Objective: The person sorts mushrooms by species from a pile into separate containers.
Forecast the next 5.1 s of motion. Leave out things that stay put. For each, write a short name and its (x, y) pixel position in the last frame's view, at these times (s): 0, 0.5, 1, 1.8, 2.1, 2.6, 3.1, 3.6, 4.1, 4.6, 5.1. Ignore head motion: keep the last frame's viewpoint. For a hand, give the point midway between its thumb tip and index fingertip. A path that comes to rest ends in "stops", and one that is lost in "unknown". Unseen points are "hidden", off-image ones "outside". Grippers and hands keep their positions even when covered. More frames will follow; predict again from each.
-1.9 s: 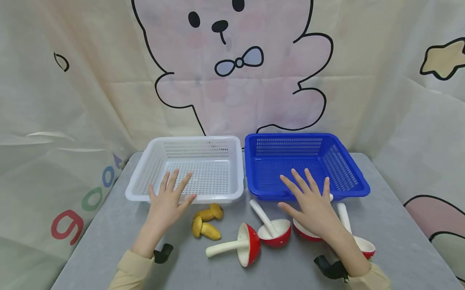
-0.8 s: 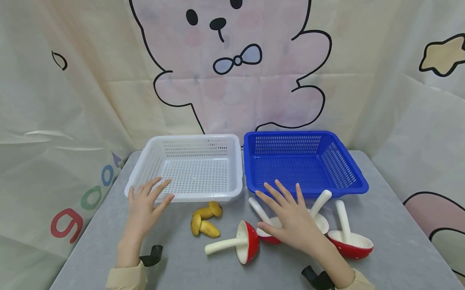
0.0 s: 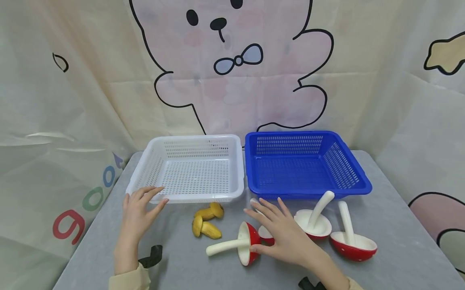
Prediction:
red-capped toy mushroom with white stem: (243, 244) (243, 244) (243, 244) (241, 243) (240, 240) (240, 226) (240, 210) (236, 193) (232, 179) (222, 175) (216, 176)
right hand: (250, 231) (245, 242) (244, 248) (243, 250) (242, 245) (242, 232) (242, 212) (237, 195) (231, 179) (221, 173) (214, 174)

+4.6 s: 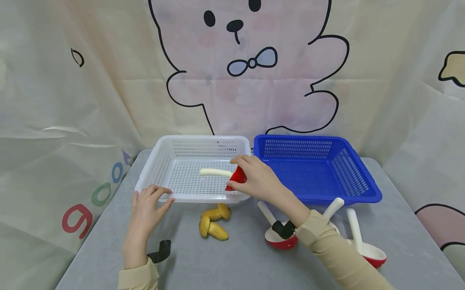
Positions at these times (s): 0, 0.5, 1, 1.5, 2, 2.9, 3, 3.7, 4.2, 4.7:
red-capped toy mushroom with white stem: (234, 176) (226, 178) (225, 183) (225, 185) stops
right hand: (232, 174) (225, 175) (223, 180) (225, 179) (236, 178) (252, 187) (255, 190) (265, 207) (270, 214) (270, 217)

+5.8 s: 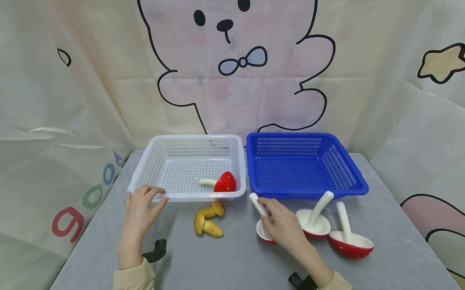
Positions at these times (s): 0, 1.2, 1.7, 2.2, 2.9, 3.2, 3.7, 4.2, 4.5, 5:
red-capped toy mushroom with white stem: (266, 226) (247, 195) (237, 175) (227, 161) (222, 160) (222, 161) (220, 170) stops
right hand: (263, 211) (244, 178) (233, 160) (223, 146) (216, 146) (216, 148) (216, 151) (219, 152) (221, 151) (232, 155)

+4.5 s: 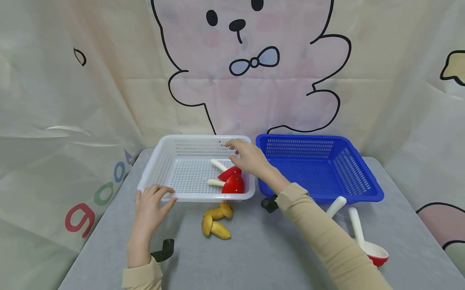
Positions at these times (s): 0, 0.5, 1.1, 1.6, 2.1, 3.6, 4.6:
red-capped toy mushroom with white stem: (330, 213) (330, 213) (330, 213) (330, 213) (330, 213) (322, 225) (314, 217)
right hand: (230, 152) (241, 157) (253, 168) (270, 182) (295, 202) (321, 238) (318, 231)

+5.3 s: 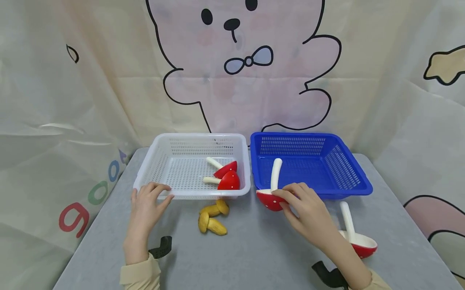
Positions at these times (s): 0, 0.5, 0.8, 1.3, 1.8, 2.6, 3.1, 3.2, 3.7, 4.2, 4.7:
red-capped toy mushroom with white stem: (272, 194) (243, 182) (227, 175) (209, 169) (202, 176) (205, 179) stops
right hand: (282, 201) (249, 184) (235, 175) (214, 167) (206, 172) (225, 173) (252, 176) (256, 177) (281, 190) (302, 205) (326, 221)

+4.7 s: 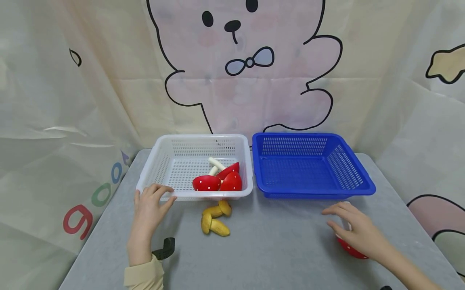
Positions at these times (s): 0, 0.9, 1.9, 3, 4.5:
red-capped toy mushroom with white stem: (353, 243) (358, 239) (357, 246) (314, 243) (250, 183)
right hand: (329, 221) (361, 243) (365, 250) (323, 243) (265, 179)

